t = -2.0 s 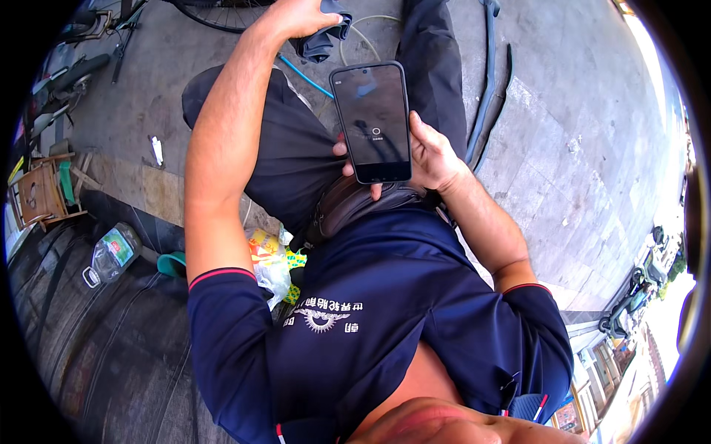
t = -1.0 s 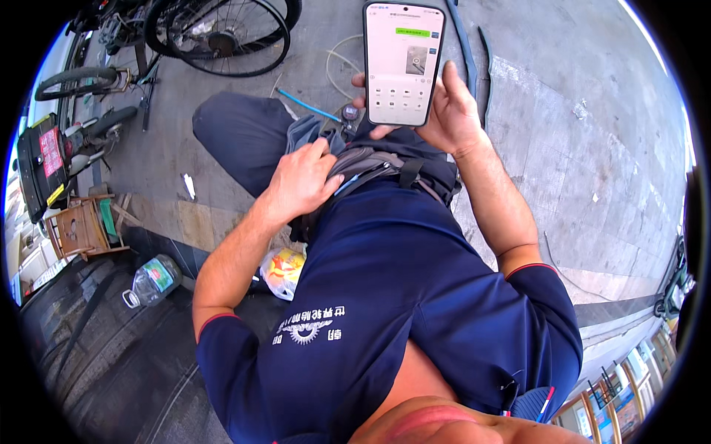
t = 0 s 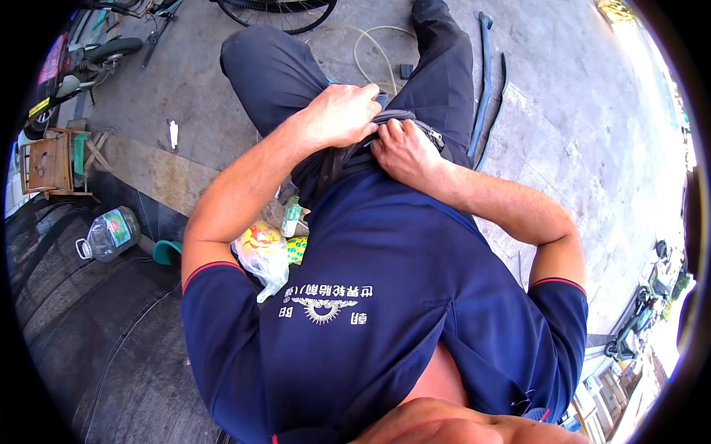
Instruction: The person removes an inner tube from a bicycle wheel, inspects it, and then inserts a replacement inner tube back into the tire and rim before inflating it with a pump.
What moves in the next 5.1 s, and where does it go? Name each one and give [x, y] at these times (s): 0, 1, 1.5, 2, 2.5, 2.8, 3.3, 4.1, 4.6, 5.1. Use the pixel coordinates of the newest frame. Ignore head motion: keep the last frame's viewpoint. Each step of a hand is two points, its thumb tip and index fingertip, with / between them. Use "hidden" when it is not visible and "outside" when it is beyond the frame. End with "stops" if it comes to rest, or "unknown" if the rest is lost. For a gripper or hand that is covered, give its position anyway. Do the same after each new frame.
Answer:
flat dark gray inner tube: [380, 100] outside outside outside outside [368, 10] [373, 2] [362, 1] [196, 6] [220, 79]
left hand: [372, 130]/[367, 116] outside unknown
right hand: [390, 154]/[391, 147] outside outside outside outside outside outside outside [373, 59]/[379, 58] outside

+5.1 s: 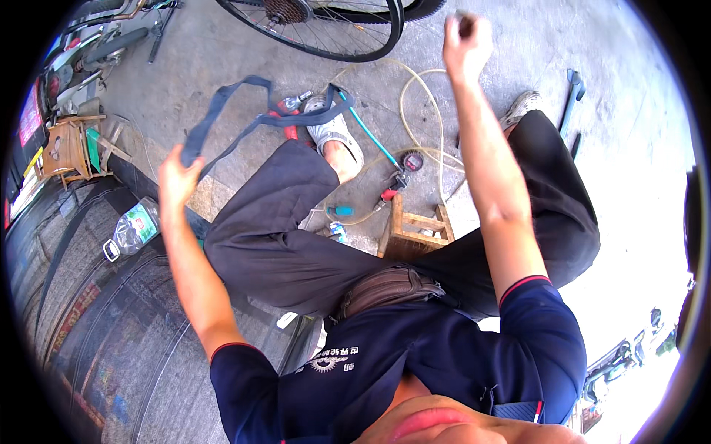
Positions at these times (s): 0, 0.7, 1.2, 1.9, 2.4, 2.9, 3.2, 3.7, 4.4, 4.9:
flat dark gray inner tube: [239, 105] [265, 87] stops
spoked bicycle wheel rim: [306, 16] [283, 0] [241, 140] [270, 390] [249, 373] [275, 252] [310, 242] [333, 226] [322, 187] [301, 251]
black knobby bicycle tire: [361, 9] outside [329, 3] [388, 162] [387, 130] [415, 116] [433, 135] [453, 153] [450, 150] [442, 144]
left hand: [202, 158]/[188, 151] outside [198, 101]/[226, 100] [193, 268]/[222, 277] [211, 168]/[251, 185] [247, 119]/[284, 139] [211, 142]/[250, 167] [215, 126]/[255, 150] [180, 131]/[215, 149] [191, 127]/[235, 143]
right hand: [448, 17]/[459, 19] outside outside [447, 159]/[421, 132] [468, 106]/[440, 94] [495, 105]/[461, 94] [497, 118]/[450, 112] [503, 128]/[457, 120] [505, 126]/[455, 122] [500, 107]/[452, 95]

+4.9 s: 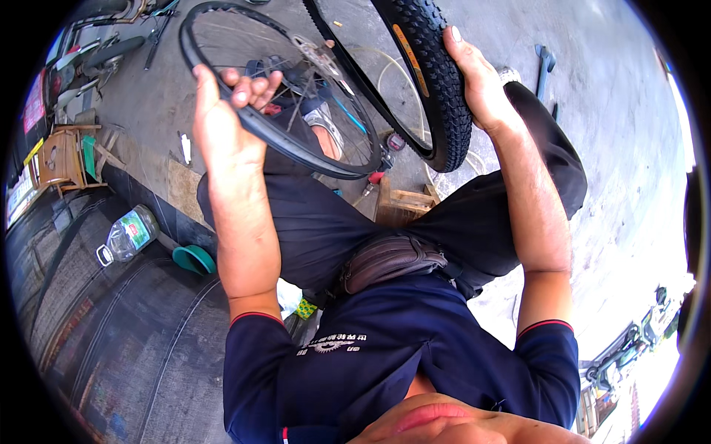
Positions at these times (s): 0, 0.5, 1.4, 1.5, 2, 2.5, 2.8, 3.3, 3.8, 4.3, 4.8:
spoked bicycle wheel rim: [282, 89] [322, 79] [314, 97] [299, 97] [315, 84] [329, 82] [326, 82] [329, 80] [330, 76] [318, 81] [314, 84]
black knobby bicycle tire: [409, 72] [396, 62] [391, 60] [393, 66] [394, 73] [408, 83] [409, 86] [403, 78] [392, 67] [391, 66] [400, 79]
left hand: [196, 70]/[232, 80] [253, 39]/[293, 49] [247, 49]/[279, 55] [236, 56]/[267, 62] [223, 54]/[260, 62] [246, 43]/[281, 52] [245, 43]/[282, 52] [253, 38]/[292, 49] [270, 44]/[305, 58] [249, 55]/[288, 69] [245, 52]/[279, 62]
right hand: [449, 28]/[414, 39] [425, 26]/[399, 38] [443, 22]/[419, 41] [436, 23]/[407, 41] [399, 36]/[373, 48] [406, 41]/[379, 45] [414, 36]/[378, 52] [415, 41]/[383, 50] [420, 44]/[390, 60] [417, 42]/[386, 62] [417, 36]/[384, 53]

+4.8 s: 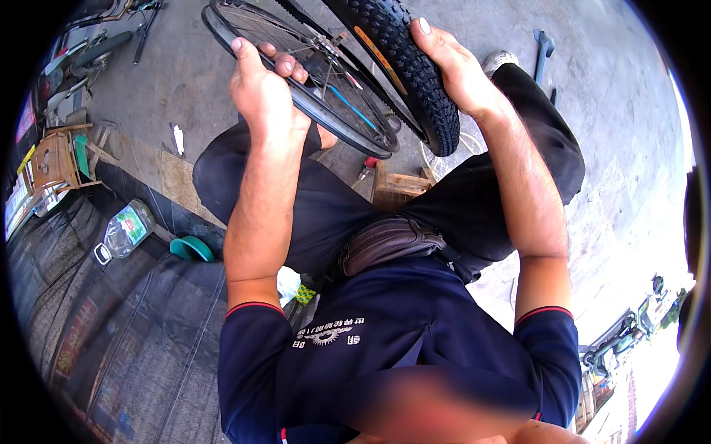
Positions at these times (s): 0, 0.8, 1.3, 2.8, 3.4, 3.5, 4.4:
spoked bicycle wheel rim: [306, 71] [323, 67] [330, 70] [375, 91] [348, 58] [347, 62] [342, 59]
black knobby bicycle tire: [394, 64] [400, 69] [403, 76] [405, 74] [397, 39] stops
left hand: [233, 42]/[269, 50] [238, 30]/[276, 37] [246, 22]/[282, 33] outside [419, 42]/[414, 58] [435, 60]/[422, 65] [428, 144]/[403, 128]
right hand: [412, 20]/[377, 38] [408, 17]/[372, 40] [409, 15]/[371, 36] [407, 54]/[392, 35] outside outside [414, 93]/[423, 70]

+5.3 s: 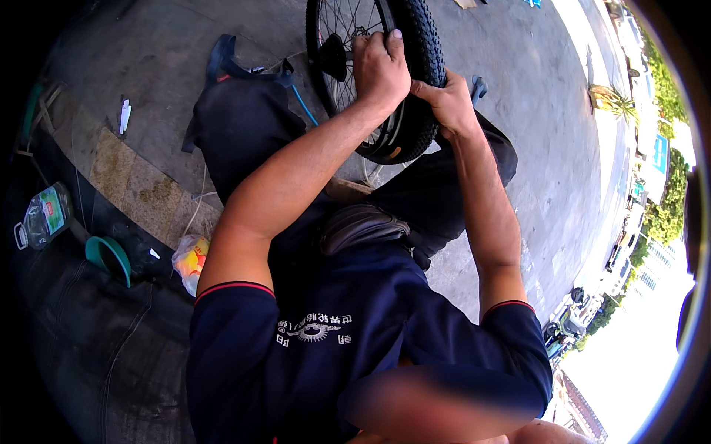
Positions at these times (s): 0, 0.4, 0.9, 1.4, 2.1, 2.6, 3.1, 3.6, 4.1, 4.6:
spoked bicycle wheel rim: [355, 61] [356, 65] [360, 67] [363, 67] [358, 86] [367, 64] [373, 81] [384, 79] [374, 88] [379, 80]
black knobby bicycle tire: [409, 64] [411, 69] [410, 73] [411, 77] [409, 83] [416, 69] [426, 90] [436, 96] [420, 90] [425, 84]
left hand: [399, 33]/[389, 46] [396, 34]/[394, 48] [395, 34]/[397, 47] [412, 82]/[400, 89] [379, 11]/[376, 22] [394, 30]/[390, 41] [417, 47]/[409, 57] [432, 81]/[419, 86] [406, 27]/[400, 41] [402, 48]/[407, 66]
right hand: [407, 84]/[409, 76] [406, 87]/[406, 76] [403, 73]/[406, 76] [410, 32]/[403, 47] [411, 53]/[408, 48] [416, 94]/[412, 80] [411, 117]/[423, 100] [456, 40]/[437, 46] [425, 70]/[423, 67] [423, 106]/[421, 94]

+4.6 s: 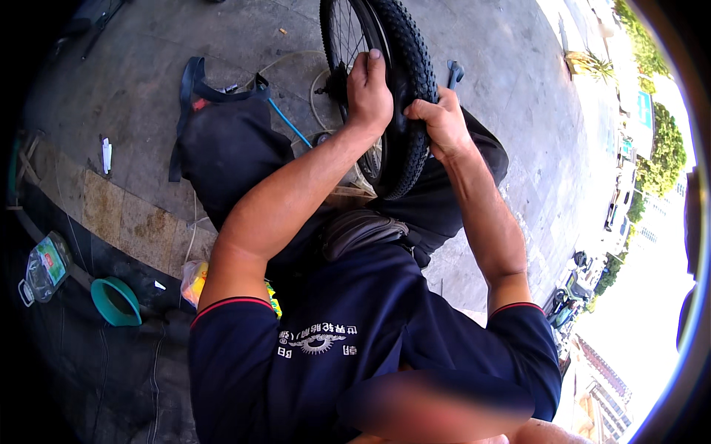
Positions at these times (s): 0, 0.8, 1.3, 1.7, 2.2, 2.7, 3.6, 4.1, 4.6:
spoked bicycle wheel rim: [358, 89] [373, 91] [435, 76] [532, 125] [533, 108] [481, 78] [400, 100] [407, 100] [396, 98]
black knobby bicycle tire: [404, 87] [405, 92] [459, 76] [541, 134] [521, 107] [437, 47] [409, 91] [430, 99] [419, 94]
left hand: [377, 52]/[384, 69] [430, 89]/[406, 89] [316, 40]/[303, 44] [347, 21]/[381, 36] outside unknown
right hand: [406, 110]/[402, 97] [413, 53]/[412, 61] [594, 165]/[568, 115] [662, 284]/[666, 229] [639, 204]/[633, 175] [539, 93]/[527, 88] [380, 134]/[425, 92] [433, 112]/[438, 87] [445, 89]/[456, 62]

